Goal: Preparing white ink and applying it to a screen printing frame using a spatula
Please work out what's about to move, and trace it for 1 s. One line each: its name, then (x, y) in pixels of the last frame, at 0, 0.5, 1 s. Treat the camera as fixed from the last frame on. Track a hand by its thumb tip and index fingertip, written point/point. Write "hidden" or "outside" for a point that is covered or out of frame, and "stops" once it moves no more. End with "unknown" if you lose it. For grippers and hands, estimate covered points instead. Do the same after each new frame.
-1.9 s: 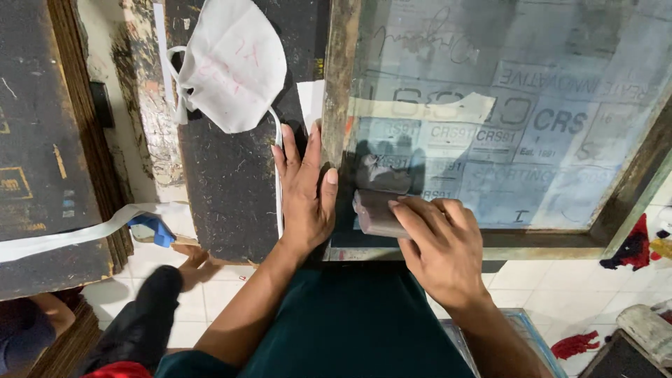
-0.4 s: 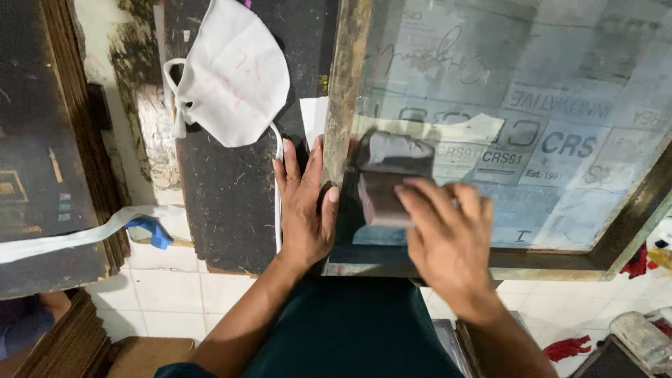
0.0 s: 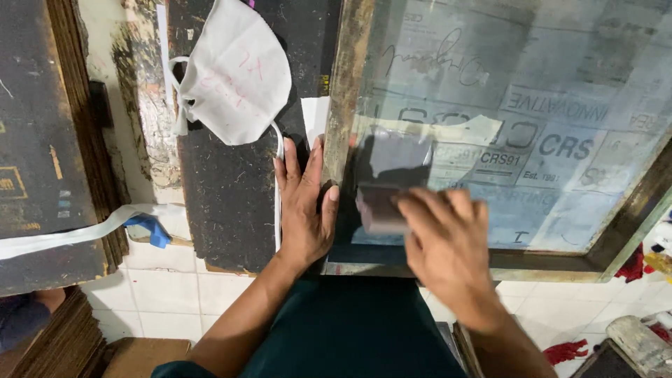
wooden screen printing frame: (509, 124) (507, 127) (515, 141)
left hand: (336, 188)/(318, 146) (343, 202)/(319, 147) (339, 206)/(317, 157)

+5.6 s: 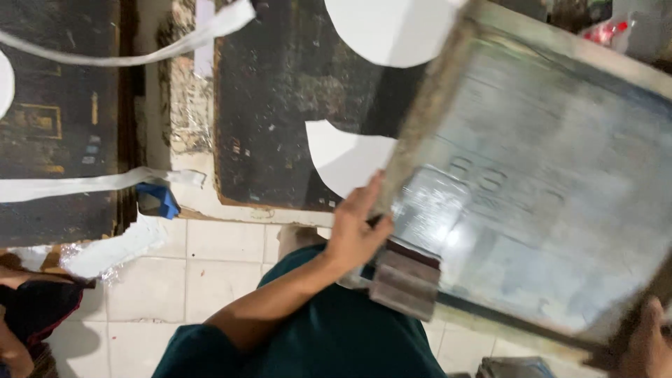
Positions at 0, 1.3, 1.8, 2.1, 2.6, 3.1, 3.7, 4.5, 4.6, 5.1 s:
wooden screen printing frame: (546, 178) (463, 144) (462, 144) (461, 142) (462, 135) (458, 135) (458, 133) (465, 139) (463, 137) (468, 138)
small brown squeegee: (405, 280) (405, 280) (405, 280) (405, 280) (366, 236) (376, 149) (374, 191) (371, 215) (369, 230) (372, 196)
left hand: (388, 216)/(378, 172) (326, 196)/(306, 161) (326, 196)/(305, 160) (327, 195)/(305, 161) (330, 191)/(310, 158) (330, 190)/(310, 157) (331, 191)/(311, 157) (333, 191)/(311, 157) stops
right hand: (645, 290)/(647, 320) (567, 200)/(573, 218) (567, 199)/(574, 215) (564, 200)/(585, 204) (379, 256)/(373, 238) (387, 170)/(380, 147) (386, 202)/(375, 183) (390, 224)/(382, 206) (391, 240)/(381, 222) (389, 219)/(379, 194)

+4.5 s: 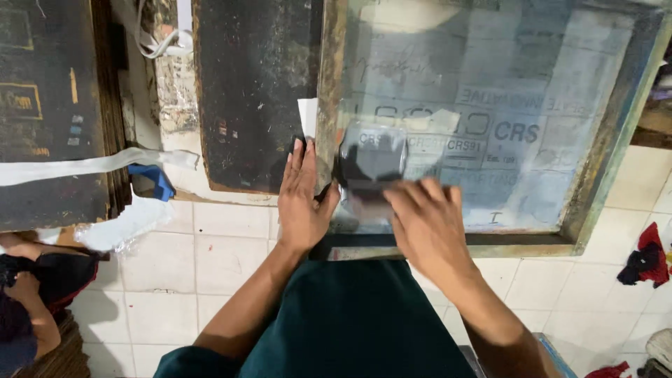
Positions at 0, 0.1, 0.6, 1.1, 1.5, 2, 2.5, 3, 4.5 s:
wooden screen printing frame: (483, 121) (481, 119) (487, 121) (480, 121) (556, 99) outside outside outside outside
small brown squeegee: (376, 200) (374, 215) (378, 178) (385, 145) (385, 145) (385, 145) (385, 145) (385, 145) (412, 64)
left hand: (334, 177)/(310, 141) (336, 180)/(311, 142) (336, 183)/(310, 142) (337, 186)/(308, 144) (387, 153)/(366, 103) (350, 25)/outside outside outside outside
right hand: (395, 213)/(387, 194) (395, 230)/(386, 211) (394, 207)/(384, 181) (569, 192)/(608, 195) (638, 219)/(638, 243) (647, 97)/(651, 123) (638, 75)/(644, 103) (631, 79)/(641, 106) outside

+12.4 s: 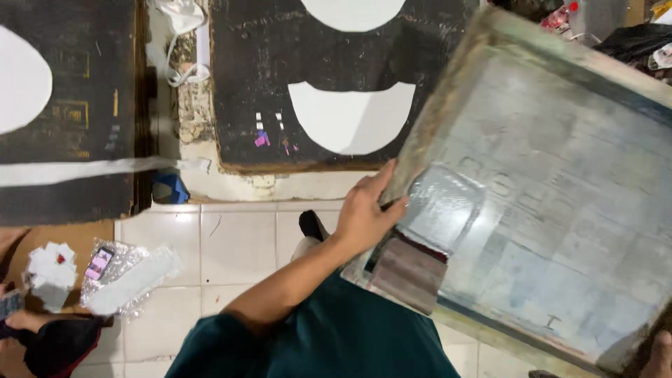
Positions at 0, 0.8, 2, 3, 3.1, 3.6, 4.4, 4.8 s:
wooden screen printing frame: (546, 205) (435, 89) (429, 73) (422, 66) (423, 65) (424, 64) (431, 69) (428, 62)
small brown squeegee: (408, 273) (408, 273) (408, 273) (359, 148) (360, 135) (360, 142) (362, 189) (357, 149)
left hand: (406, 203)/(395, 161) (318, 130)/(296, 108) (317, 130)/(297, 104) (316, 120)/(298, 100) (316, 120)/(298, 99) (316, 120)/(298, 99) (321, 131)/(298, 100) (311, 118)/(297, 93)

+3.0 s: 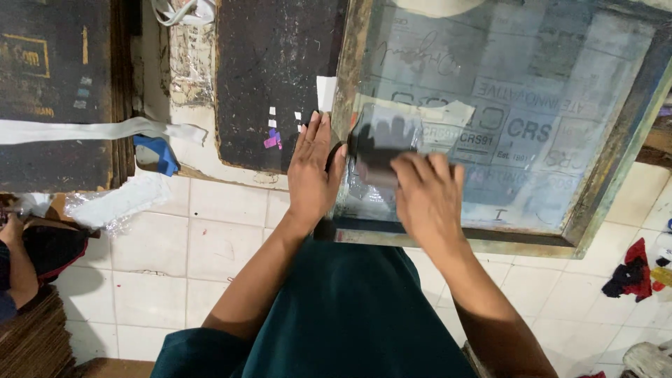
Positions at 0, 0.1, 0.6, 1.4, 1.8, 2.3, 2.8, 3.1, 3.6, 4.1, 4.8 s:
wooden screen printing frame: (499, 121) (501, 119) (502, 117) (507, 120) (509, 120) (498, 114) (659, 59) (571, 9) outside outside outside
small brown squeegee: (386, 168) (390, 153) (387, 154) (374, 192) (379, 143) (383, 140) (383, 140) (383, 140) (383, 140) (383, 140) (399, 115)
left hand: (345, 146)/(328, 116) (346, 146)/(328, 116) (346, 146)/(329, 116) (349, 158)/(329, 117) (342, 152)/(330, 118) (354, 161)/(327, 117) (451, 98)/(436, 44) (396, 18)/outside outside outside outside
right hand: (402, 185)/(396, 160) (407, 171)/(401, 148) (409, 169)/(400, 149) (403, 212)/(398, 191) (409, 174)/(403, 150) (558, 196)/(595, 195) unknown

